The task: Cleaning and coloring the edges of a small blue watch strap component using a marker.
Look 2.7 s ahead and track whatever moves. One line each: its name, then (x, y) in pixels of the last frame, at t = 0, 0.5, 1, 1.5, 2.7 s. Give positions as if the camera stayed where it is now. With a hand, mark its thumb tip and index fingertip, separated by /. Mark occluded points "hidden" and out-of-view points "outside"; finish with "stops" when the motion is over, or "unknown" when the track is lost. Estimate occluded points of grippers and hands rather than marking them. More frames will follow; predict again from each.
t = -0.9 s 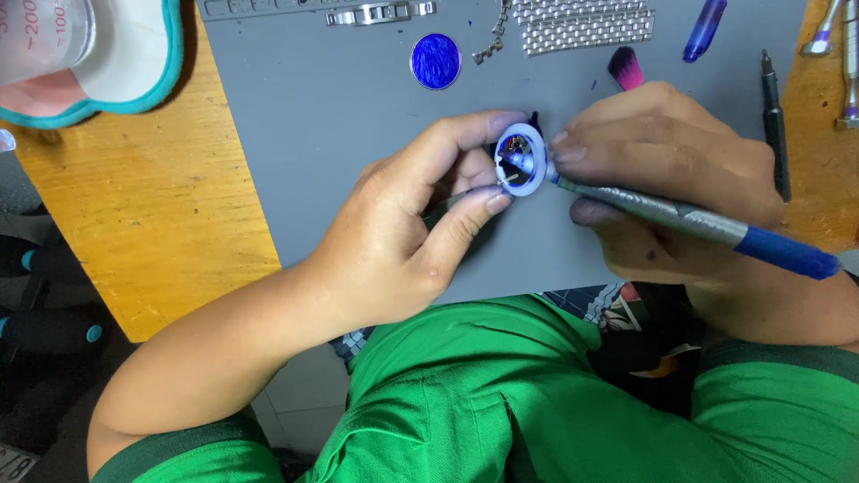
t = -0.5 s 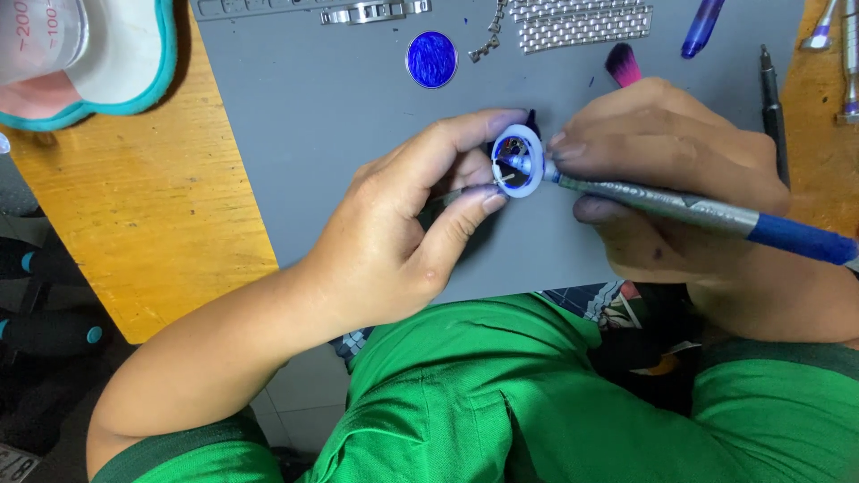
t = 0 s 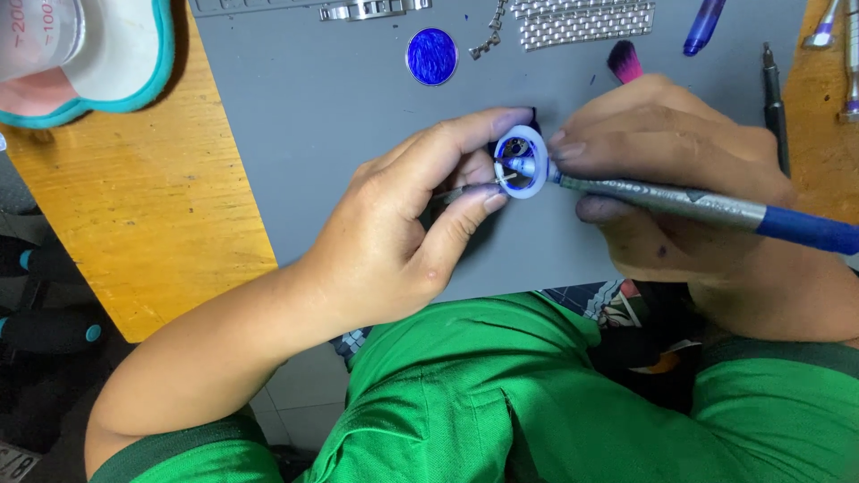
blue and silver marker: (695, 205) (698, 205) (702, 208) (694, 214) (669, 239)
blue ring-shaped watch component: (521, 161) (525, 164) (524, 165) (525, 166) (508, 145)
left hand: (494, 193)/(513, 119) (492, 193)/(518, 120) (496, 194)/(519, 118) (495, 193)/(520, 120) (480, 193)/(534, 124)
right hand: (585, 202)/(567, 154) (591, 200)/(571, 151) (594, 198)/(578, 156) (588, 203)/(571, 160) (575, 229)/(573, 175)

